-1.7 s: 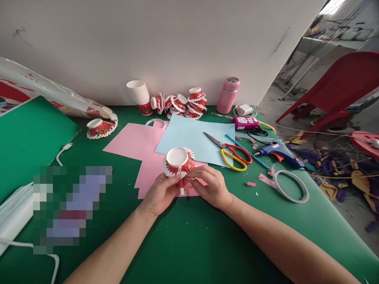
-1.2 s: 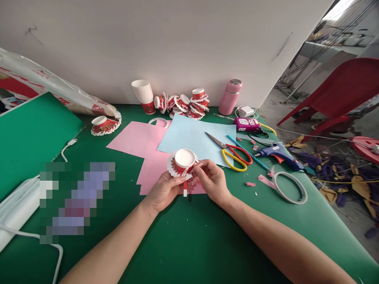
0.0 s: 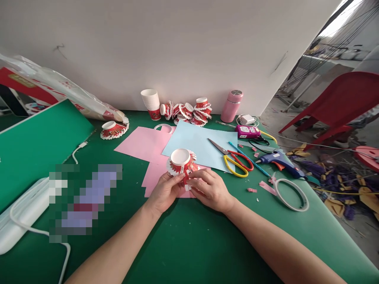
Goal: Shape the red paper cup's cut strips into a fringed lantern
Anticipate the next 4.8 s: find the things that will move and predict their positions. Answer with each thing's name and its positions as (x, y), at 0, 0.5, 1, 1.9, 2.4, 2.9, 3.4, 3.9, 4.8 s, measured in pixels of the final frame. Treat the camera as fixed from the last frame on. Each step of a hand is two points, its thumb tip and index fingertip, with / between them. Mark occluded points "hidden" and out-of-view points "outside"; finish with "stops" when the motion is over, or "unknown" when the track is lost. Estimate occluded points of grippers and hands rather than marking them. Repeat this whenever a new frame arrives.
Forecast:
left hand: (185, 172)/(188, 169) (187, 173)/(189, 169) (191, 175)/(193, 169) (194, 180)/(194, 174) (194, 179)/(196, 172) (193, 178)/(193, 173) (193, 177)/(192, 174) (189, 174)/(185, 168) (186, 174)/(184, 172)
right hand: (192, 185)/(186, 184) (191, 183)/(189, 184) (192, 175)/(194, 176) (195, 174)/(194, 180) (194, 176)/(193, 181) (194, 175)/(191, 180) (190, 180)/(190, 179) (195, 178)/(193, 179) (189, 185)/(186, 186)

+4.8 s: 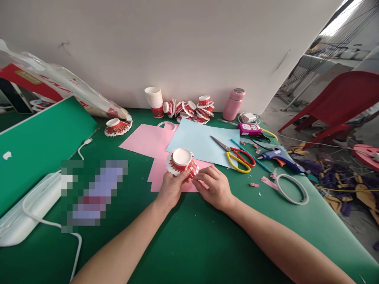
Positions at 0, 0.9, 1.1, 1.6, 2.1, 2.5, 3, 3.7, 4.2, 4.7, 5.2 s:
red paper cup with woven fringe: (182, 162) (186, 164) (187, 164) (188, 164) (193, 161) (193, 161) (193, 162) (183, 157) (185, 158) (189, 162) (190, 163)
left hand: (192, 169)/(190, 167) (196, 173)/(195, 163) (197, 176)/(195, 165) (197, 173)/(197, 171) (201, 176)/(202, 174) (202, 177)/(203, 173) (199, 174)/(200, 170) (190, 166)/(191, 161) (191, 168)/(193, 161) (194, 173)/(197, 166) (195, 172)/(196, 167)
right hand: (195, 179)/(192, 180) (195, 170)/(199, 176) (196, 170)/(199, 175) (197, 170)/(200, 177) (200, 170)/(202, 176) (200, 170)/(202, 177) (199, 171)/(200, 179) (205, 171)/(201, 169) (199, 177)/(195, 175) (204, 169)/(203, 172) (201, 177)/(198, 179)

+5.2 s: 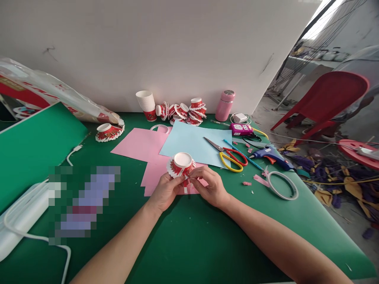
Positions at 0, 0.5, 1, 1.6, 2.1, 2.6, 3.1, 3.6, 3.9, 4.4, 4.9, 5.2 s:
red paper cup with woven fringe: (182, 166) (179, 162) (179, 161) (179, 161) (185, 161) (186, 160) stops
left hand: (187, 174)/(189, 169) (184, 172)/(186, 168) (184, 172)/(186, 166) (187, 173)/(186, 168) (184, 170)/(185, 171) (188, 175)/(187, 174) (183, 171)/(186, 173) (184, 171)/(184, 175) (183, 171)/(183, 175) (184, 171)/(186, 172) (185, 172)/(185, 175) (184, 170)/(187, 173)
right hand: (193, 178)/(190, 181) (189, 182)/(185, 184) (193, 174)/(191, 176) (184, 170)/(188, 176) (190, 171)/(192, 176) (192, 170)/(194, 176) stops

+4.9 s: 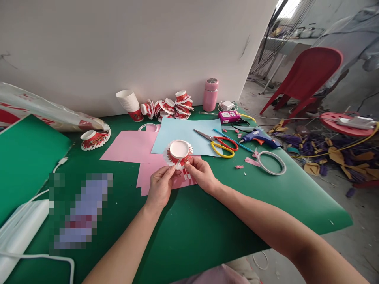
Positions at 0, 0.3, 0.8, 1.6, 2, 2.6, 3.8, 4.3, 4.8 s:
red paper cup with woven fringe: (179, 154) (179, 153) (178, 154) (173, 158) (172, 159) (170, 160) (161, 161) (166, 160) (170, 160)
left hand: (177, 166)/(178, 169) (176, 164)/(179, 166) (173, 163)/(177, 165) (181, 168)/(182, 164) (181, 168)/(182, 165) (179, 168)/(180, 164) (171, 163)/(171, 162) (177, 166)/(177, 167) (179, 166)/(180, 164)
right hand: (183, 163)/(187, 169) (185, 162)/(188, 167) (182, 163)/(187, 168) (180, 168)/(183, 171) (179, 170)/(182, 171) (178, 172)/(180, 171) (175, 177)/(175, 177) (180, 168)/(183, 172) (182, 166)/(185, 170)

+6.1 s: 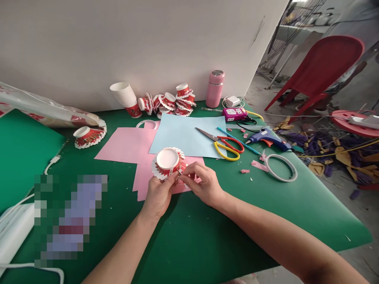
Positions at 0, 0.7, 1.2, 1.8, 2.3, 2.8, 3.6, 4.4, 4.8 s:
red paper cup with woven fringe: (169, 163) (167, 162) (168, 163) (169, 163) (171, 163) (178, 157) stops
left hand: (180, 170)/(178, 167) (178, 172)/(179, 166) (178, 172)/(179, 165) (179, 172)/(180, 167) (180, 173)/(182, 171) stops

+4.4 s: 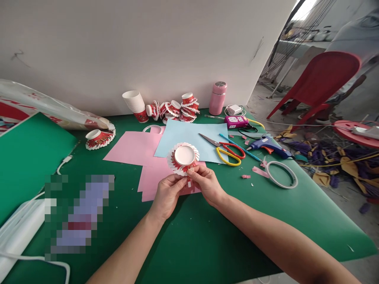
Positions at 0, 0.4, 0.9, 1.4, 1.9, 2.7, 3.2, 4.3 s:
red paper cup with woven fringe: (184, 159) (183, 159) (182, 160) (185, 159) (183, 161) (163, 159) (162, 161) (168, 164)
left hand: (188, 177)/(188, 176) (186, 176)/(188, 173) (187, 176)/(189, 173) (187, 174)/(188, 172) (188, 173)/(188, 170) (169, 167)/(170, 164) (166, 169)/(167, 165) (174, 173)/(175, 167)
right hand: (187, 171)/(190, 176) (186, 172)/(189, 176) (186, 172)/(189, 177) (188, 171)/(191, 176) (190, 169)/(190, 178) (188, 171)/(192, 180) (183, 174)/(174, 168) (179, 169)/(175, 169)

